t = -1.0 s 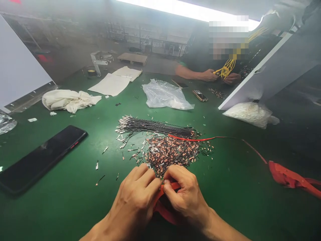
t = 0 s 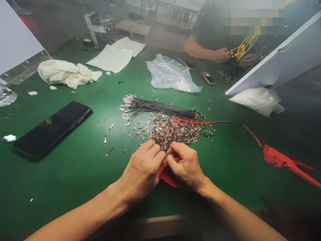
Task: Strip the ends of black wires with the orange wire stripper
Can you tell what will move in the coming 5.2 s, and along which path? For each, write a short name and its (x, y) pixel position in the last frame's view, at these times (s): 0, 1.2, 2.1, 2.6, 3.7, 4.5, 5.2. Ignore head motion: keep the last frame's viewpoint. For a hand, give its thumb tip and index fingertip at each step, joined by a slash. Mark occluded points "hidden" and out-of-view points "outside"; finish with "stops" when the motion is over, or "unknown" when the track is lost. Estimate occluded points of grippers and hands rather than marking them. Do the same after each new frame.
orange wire stripper: (164, 171) (164, 171) (164, 171) (164, 171) (164, 171) (157, 171) (179, 138)
left hand: (161, 156)/(159, 168) (148, 138)/(151, 140) (136, 125)/(138, 127) (138, 127)/(140, 129) (141, 127)/(143, 129) (140, 128)/(142, 128) (148, 144)/(155, 143)
right hand: (170, 154)/(170, 160) (166, 148)/(161, 149) (172, 139)/(161, 141) (189, 148)/(181, 148) (188, 159)/(190, 158) (167, 186)/(161, 158) (184, 178)/(164, 149)

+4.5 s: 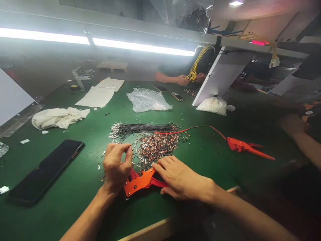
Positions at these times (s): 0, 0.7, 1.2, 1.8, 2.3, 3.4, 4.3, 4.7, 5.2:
orange wire stripper: (147, 179) (154, 148) (154, 151) (152, 158) (152, 156) (156, 160) (167, 143) (164, 144) (158, 150)
left hand: (130, 148)/(131, 148) (137, 159)/(140, 156) (138, 159)/(141, 158) (139, 160)/(146, 159) (142, 161)/(148, 162) (143, 163)/(147, 161) (143, 161)/(145, 161) (143, 161)/(145, 161) (139, 160)/(141, 157)
right hand: (161, 193)/(152, 169) (166, 176)/(149, 160) (167, 179)/(148, 168) (166, 170)/(145, 179) (162, 168)/(151, 179) (163, 172)/(155, 187) (166, 152)/(160, 158) (164, 152)/(160, 163) (163, 162)/(153, 172)

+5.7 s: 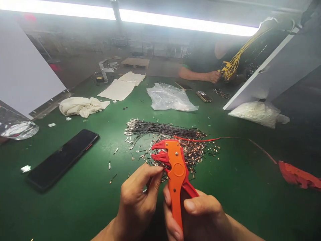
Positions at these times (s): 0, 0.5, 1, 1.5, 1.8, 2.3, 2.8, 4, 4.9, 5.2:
orange wire stripper: (178, 171) (179, 175) (178, 176) (197, 152) (183, 158) (181, 160) (177, 169) (179, 172) (182, 172) (190, 172)
left hand: (159, 174)/(163, 175) (157, 174)/(164, 178) (156, 176)/(167, 176) (175, 199)/(183, 207) (182, 207)/(190, 212) (162, 179)/(168, 175) (161, 172)/(164, 175) (163, 176)/(167, 181) (166, 178)/(171, 177) (156, 169)/(159, 173)
right hand: (187, 203)/(170, 202) (193, 218)/(170, 208) (200, 225)/(170, 207) (201, 182)/(184, 164) (190, 199)/(174, 175) (195, 204)/(174, 176) (200, 218)/(169, 194) (183, 183)/(176, 205) (187, 184)/(181, 205) (205, 205)/(178, 201)

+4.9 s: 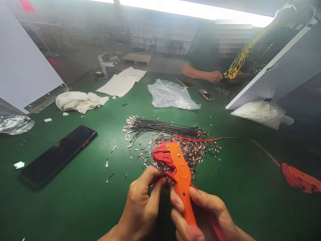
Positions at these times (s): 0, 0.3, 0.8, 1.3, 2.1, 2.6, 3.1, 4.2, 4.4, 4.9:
orange wire stripper: (183, 173) (192, 175) (184, 186) (192, 157) (178, 170) (177, 171) (181, 172) (188, 159) (182, 164) (185, 171)
left hand: (166, 179)/(171, 178) (155, 169)/(158, 173) (152, 163)/(153, 164) (155, 162)/(155, 167) (157, 173)/(162, 175) (157, 174)/(164, 176) (158, 175)/(168, 177) unknown
right hand: (189, 187)/(181, 211) (209, 212)/(179, 205) (184, 192)/(181, 173) (183, 172)/(187, 185) (185, 182)/(174, 210) (185, 184)/(176, 215) (186, 185)/(179, 217) (195, 189)/(186, 184) (195, 200)/(179, 195) (199, 211)/(174, 208)

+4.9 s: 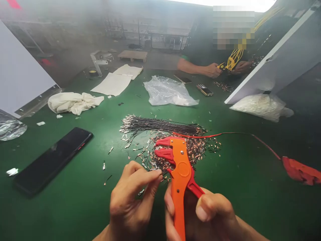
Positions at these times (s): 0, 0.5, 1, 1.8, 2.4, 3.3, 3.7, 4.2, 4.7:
orange wire stripper: (183, 171) (178, 174) (176, 175) (177, 166) (196, 151) (203, 147) (205, 148) (204, 156) (205, 155)
left hand: (153, 180)/(160, 178) (154, 174)/(160, 177) (154, 174)/(162, 179) (157, 171)/(161, 174) (137, 159)/(151, 150) (154, 170)/(153, 178) (140, 162)/(150, 162) (123, 160)/(136, 158) (125, 166)/(129, 164)
right hand: (198, 212)/(172, 210) (200, 218)/(170, 217) (185, 191)/(172, 223) (181, 173)/(173, 203) (198, 159)/(187, 172) (205, 154)/(195, 163) (196, 164)/(186, 163) (191, 176)/(183, 169) (198, 180)/(179, 162)

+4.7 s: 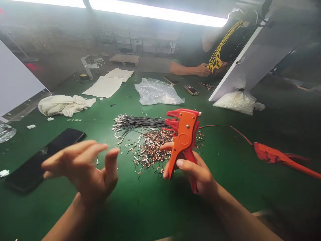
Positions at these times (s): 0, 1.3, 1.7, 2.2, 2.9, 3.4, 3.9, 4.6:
orange wire stripper: (184, 141) (165, 155) (160, 167) (157, 167) (158, 166) (160, 158) (172, 151) (168, 157)
thin black wire: hidden (100, 139) (84, 173) (91, 193) (97, 204) (79, 177) (98, 171) (84, 148)
left hand: (116, 155)/(120, 153) (119, 137)/(124, 145) (129, 153)/(133, 156) (137, 158)/(139, 163) (144, 163)/(144, 165) (132, 148)/(136, 155) (144, 155)/(149, 161) (121, 140)/(125, 150)
right hand: (178, 160)/(163, 149) (176, 188)/(152, 186) (176, 210)/(145, 201) (170, 205)/(150, 193) (158, 177)/(152, 196) (160, 171)/(152, 185) (167, 173)/(152, 156) (165, 184)/(149, 169)

